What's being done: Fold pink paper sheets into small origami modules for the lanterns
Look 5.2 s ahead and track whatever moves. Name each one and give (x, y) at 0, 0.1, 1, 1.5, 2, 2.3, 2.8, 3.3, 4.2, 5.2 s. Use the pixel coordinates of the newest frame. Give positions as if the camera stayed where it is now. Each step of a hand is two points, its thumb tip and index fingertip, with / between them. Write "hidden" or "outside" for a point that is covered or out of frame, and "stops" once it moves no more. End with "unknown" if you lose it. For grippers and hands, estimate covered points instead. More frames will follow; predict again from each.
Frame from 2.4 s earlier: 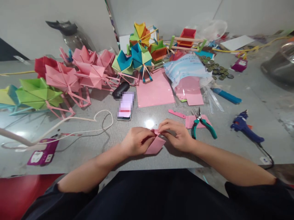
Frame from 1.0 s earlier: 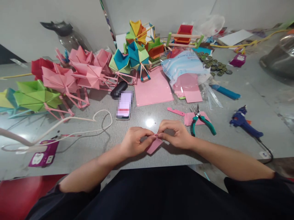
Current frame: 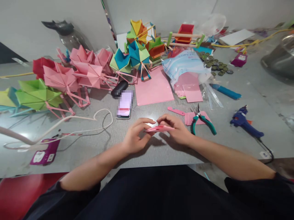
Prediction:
small folded pink paper module: (159, 129) (156, 124) (157, 127) (154, 126) (155, 129) (153, 130) (152, 130) (153, 131) (153, 133) (154, 142)
left hand: (152, 132)/(154, 132) (150, 129)/(151, 130) (152, 133)/(155, 129) (150, 133)/(151, 127) (151, 134)/(153, 134) (151, 137)/(153, 132) (153, 137)/(156, 130) (153, 137)/(158, 131) (153, 134)/(153, 133) (157, 136)/(152, 145)
right hand: (160, 123)/(158, 124) (167, 121)/(161, 120) (164, 129)/(168, 121) (165, 127)/(165, 124) (163, 129)/(162, 128) (162, 130)/(161, 129) (161, 126)/(157, 129) (160, 127)/(157, 126) (160, 129)/(166, 134) (156, 141)/(169, 144)

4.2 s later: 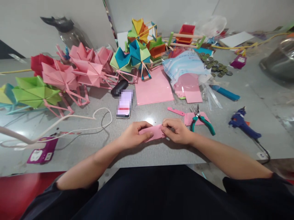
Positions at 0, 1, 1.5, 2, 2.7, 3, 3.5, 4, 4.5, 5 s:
small folded pink paper module: (153, 133) (154, 142) (156, 138) (157, 130) (154, 125) (151, 126) (155, 133) hidden hidden hidden
stack of folded pink paper modules: (196, 119) (196, 119) (196, 119) (190, 119) (192, 117) (184, 110) (158, 129) (154, 123) (154, 127) (156, 122)
left hand: (153, 134)/(153, 133) (157, 136)/(152, 144) (154, 134)/(150, 140) (151, 128)/(150, 132) (149, 124)/(147, 128) (147, 123)/(145, 126) (154, 126)/(154, 126) (152, 126)/(149, 121) (150, 131)/(152, 125) (149, 131)/(151, 114)
right hand: (160, 128)/(166, 134) (156, 141)/(168, 144) (157, 134)/(168, 140) (193, 120)/(187, 115) (195, 112)/(193, 115) (186, 106)/(185, 108) (164, 126)/(159, 119) (159, 128)/(159, 114) (158, 128)/(155, 124) (161, 125)/(159, 108)

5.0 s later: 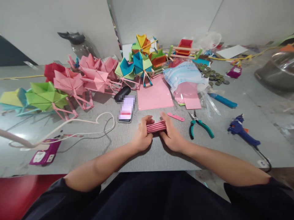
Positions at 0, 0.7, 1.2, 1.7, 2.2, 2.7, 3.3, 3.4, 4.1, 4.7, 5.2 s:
stack of folded pink paper modules: (156, 126) (154, 127) (177, 127) (189, 125) (201, 123) stops
left hand: (150, 135)/(151, 118) (154, 130)/(156, 126) (165, 122)/(167, 119) (194, 120)/(197, 119) (164, 112)/(163, 112) (156, 113)/(156, 107) (158, 110)/(157, 104) (158, 109)/(157, 104) (156, 108)/(153, 96) (155, 109)/(157, 100) (156, 108)/(156, 99)
right hand: (161, 130)/(159, 114) (161, 127)/(155, 125) (192, 115)/(193, 112) (201, 115)/(201, 112) (188, 112)/(191, 110) (161, 116)/(164, 111) (160, 113)/(167, 109) (160, 113)/(166, 109) (161, 112)/(167, 105) (163, 113)/(166, 104) (163, 113)/(160, 104)

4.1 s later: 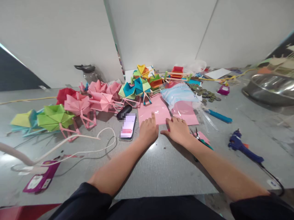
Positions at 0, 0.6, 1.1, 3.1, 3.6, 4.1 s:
large pink paper sheet: (154, 111) (153, 111) (154, 111) (160, 151) stops
right hand: (161, 129)/(167, 121) (164, 130)/(166, 120) (164, 130)/(160, 121) unknown

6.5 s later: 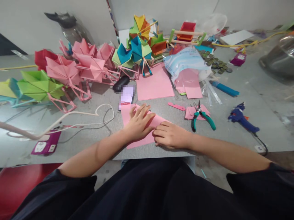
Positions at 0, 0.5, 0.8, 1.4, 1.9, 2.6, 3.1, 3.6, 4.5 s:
left hand: (154, 126)/(154, 116) (154, 128)/(155, 115) (153, 128)/(156, 116) (156, 136)/(159, 118) (155, 136)/(159, 118) (156, 138)/(162, 123) stops
right hand: (155, 143)/(157, 141) (162, 126)/(160, 121) (161, 127)/(159, 121) (163, 128)/(161, 120) (167, 129)/(170, 124) (171, 130)/(176, 127) (171, 131)/(176, 127) (176, 133)/(183, 131) (181, 136)/(184, 132)

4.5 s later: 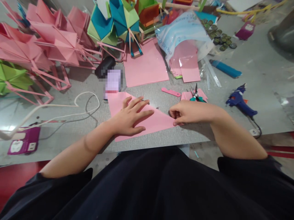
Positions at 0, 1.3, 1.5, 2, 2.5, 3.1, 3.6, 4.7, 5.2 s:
left hand: (146, 129)/(154, 113) (147, 130)/(152, 120) (147, 129)/(152, 119) (147, 129)/(153, 119) (147, 128)/(153, 118) (146, 128)/(153, 117) (146, 127)/(153, 115) (147, 123)/(138, 98) (147, 124)/(138, 99)
right hand: (175, 125)/(178, 121) (184, 119)/(180, 123) (185, 119)/(182, 124) (186, 119)/(182, 124) (183, 117)/(181, 122) (152, 125)/(153, 125) (153, 123)/(151, 116) (159, 124)/(149, 116) (154, 127)/(137, 107)

